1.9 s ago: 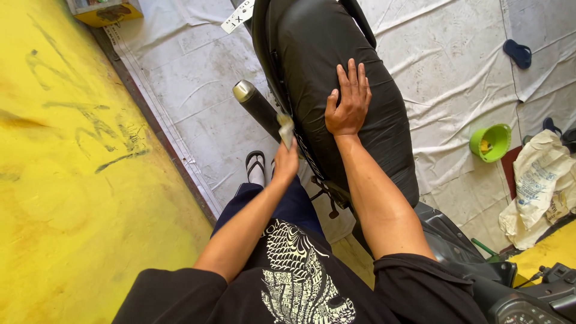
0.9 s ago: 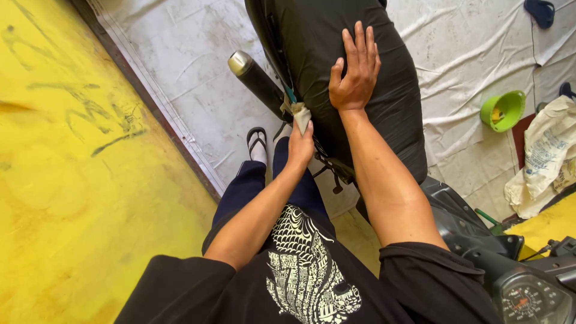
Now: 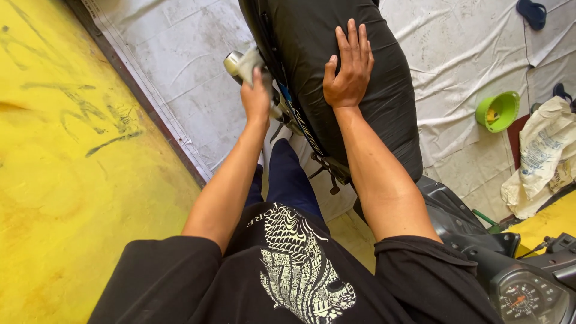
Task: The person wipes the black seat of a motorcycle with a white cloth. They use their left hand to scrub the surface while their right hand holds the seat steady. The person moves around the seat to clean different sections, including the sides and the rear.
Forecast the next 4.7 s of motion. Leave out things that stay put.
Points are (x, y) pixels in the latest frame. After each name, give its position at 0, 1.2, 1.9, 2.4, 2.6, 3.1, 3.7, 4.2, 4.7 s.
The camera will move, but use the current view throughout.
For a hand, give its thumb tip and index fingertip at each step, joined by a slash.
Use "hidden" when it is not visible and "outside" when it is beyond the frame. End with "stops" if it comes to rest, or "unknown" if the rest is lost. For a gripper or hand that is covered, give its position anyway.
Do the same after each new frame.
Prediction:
off-white cleaning cloth: (249, 65) (283, 60) (255, 61) (277, 110) (243, 44) (280, 114) (275, 93) outside outside
left hand: (255, 73)/(263, 81) (293, 80)/(287, 65) (266, 74)/(266, 69) (283, 116)/(285, 114) (253, 55)/(260, 54) (286, 115)/(286, 117) (282, 94)/(279, 97) outside/(231, 1) outside

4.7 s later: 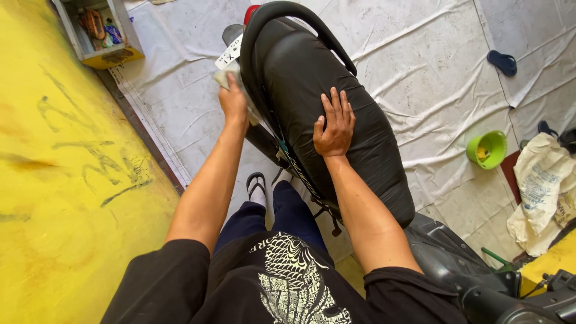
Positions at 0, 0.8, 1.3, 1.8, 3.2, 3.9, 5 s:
off-white cleaning cloth: (226, 76) (251, 122) (242, 104) (229, 78) (240, 98) (270, 109) (281, 140)
left hand: (233, 74)/(237, 79) (254, 111)/(256, 115) (246, 98)/(247, 101) (235, 72)/(236, 75) (249, 103)/(252, 109) (279, 128)/(273, 111) (289, 162)/(287, 143)

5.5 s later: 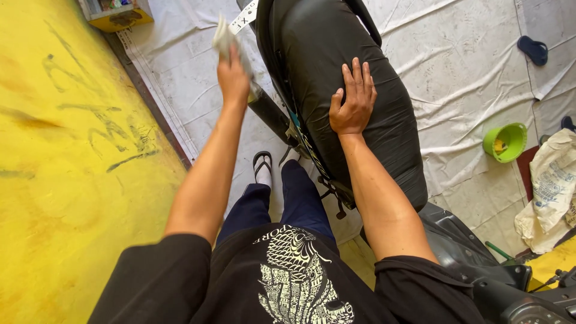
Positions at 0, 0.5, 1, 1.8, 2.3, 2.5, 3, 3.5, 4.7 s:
off-white cleaning cloth: (226, 43) (308, 141) (235, 110) (293, 139) (308, 169) (287, 121) (313, 169) (300, 158) (308, 168)
left hand: (239, 52)/(243, 48) (306, 158)/(312, 149) (234, 110)/(233, 108) (302, 151)/(295, 141) (315, 180)/(314, 174) (295, 135)/(288, 123) (318, 183)/(311, 163) (307, 176)/(305, 156) (306, 165)/(314, 162)
right hand: (340, 89)/(343, 64) (341, 89)/(345, 63) (338, 89)/(340, 62) (328, 107)/(331, 86) stops

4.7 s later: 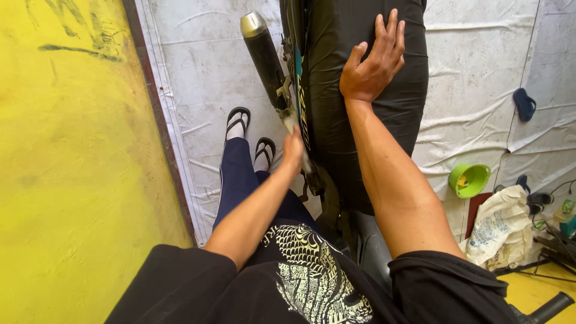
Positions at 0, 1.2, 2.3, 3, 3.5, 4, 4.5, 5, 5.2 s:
off-white cleaning cloth: (292, 129) (297, 84) (300, 68) (301, 113) (307, 66) (292, 132) (354, 148) (389, 172) (376, 181)
left hand: (293, 123)/(300, 124) (304, 97)/(303, 85) (306, 85)/(300, 69) (309, 124)/(304, 108) (315, 87)/(305, 66) (279, 116)/(294, 116) (351, 138)/(355, 108) (334, 122)/(338, 125) (363, 142)/(359, 142)
right hand: (362, 45)/(378, 14) (365, 51)/(382, 21) (371, 55)/(388, 25) (375, 56)/(393, 25) (377, 53)/(394, 23) (384, 52)/(400, 25) (374, 154)/(380, 140) (423, 172)/(437, 147) (430, 193)/(444, 172)

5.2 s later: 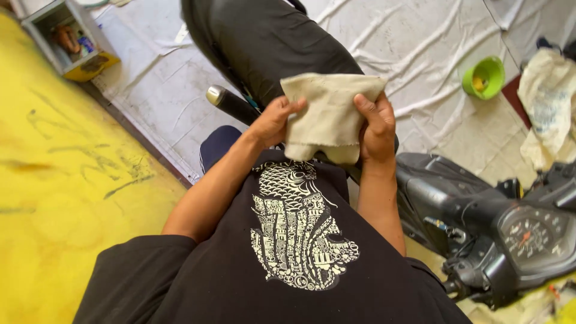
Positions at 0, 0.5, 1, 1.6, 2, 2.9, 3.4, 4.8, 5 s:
off-white cleaning cloth: (329, 115) (333, 99) (294, 155) (300, 142) (274, 126) (288, 143) (308, 147) (303, 153) (297, 157)
left hand: (305, 100)/(309, 101) (321, 103)/(333, 78) (289, 179)/(304, 166) (311, 114)/(329, 111) (310, 116)/(327, 116) (312, 127)/(330, 126) (312, 129)/(331, 126) (310, 135)/(330, 133) (308, 136)/(328, 135)
right hand: (358, 98)/(363, 80) (334, 107)/(329, 93) (306, 165)/(304, 152) (287, 139)/(297, 144) (264, 127)/(270, 131) (274, 138)/(282, 144) (303, 150)/(308, 148) (297, 154)/(296, 151) (288, 152)/(295, 158)

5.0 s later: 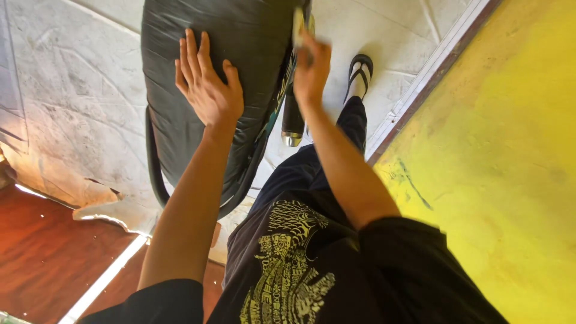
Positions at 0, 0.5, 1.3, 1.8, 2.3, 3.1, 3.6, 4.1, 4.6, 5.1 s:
off-white cleaning cloth: (300, 29) (301, 50) (284, 100) (312, 36) (309, 23) outside outside (311, 58) (314, 150) (236, 186)
left hand: (228, 64)/(205, 36) (231, 63)/(213, 37) (230, 63)/(208, 36) (233, 69)/(213, 41) (232, 72)/(210, 45) (232, 85)/(209, 51) (240, 75)/(217, 46) (233, 82)/(210, 50) (219, 124)/(219, 106) (237, 201)/(242, 194)
right hand: (299, 49)/(300, 35) (304, 61)/(309, 46) (286, 115)/(284, 97) (312, 54)/(316, 35) (311, 46)/(312, 28) (317, 9)/(318, 3) outside (315, 68)/(320, 50) (315, 128)/(305, 121) (238, 203)/(222, 154)

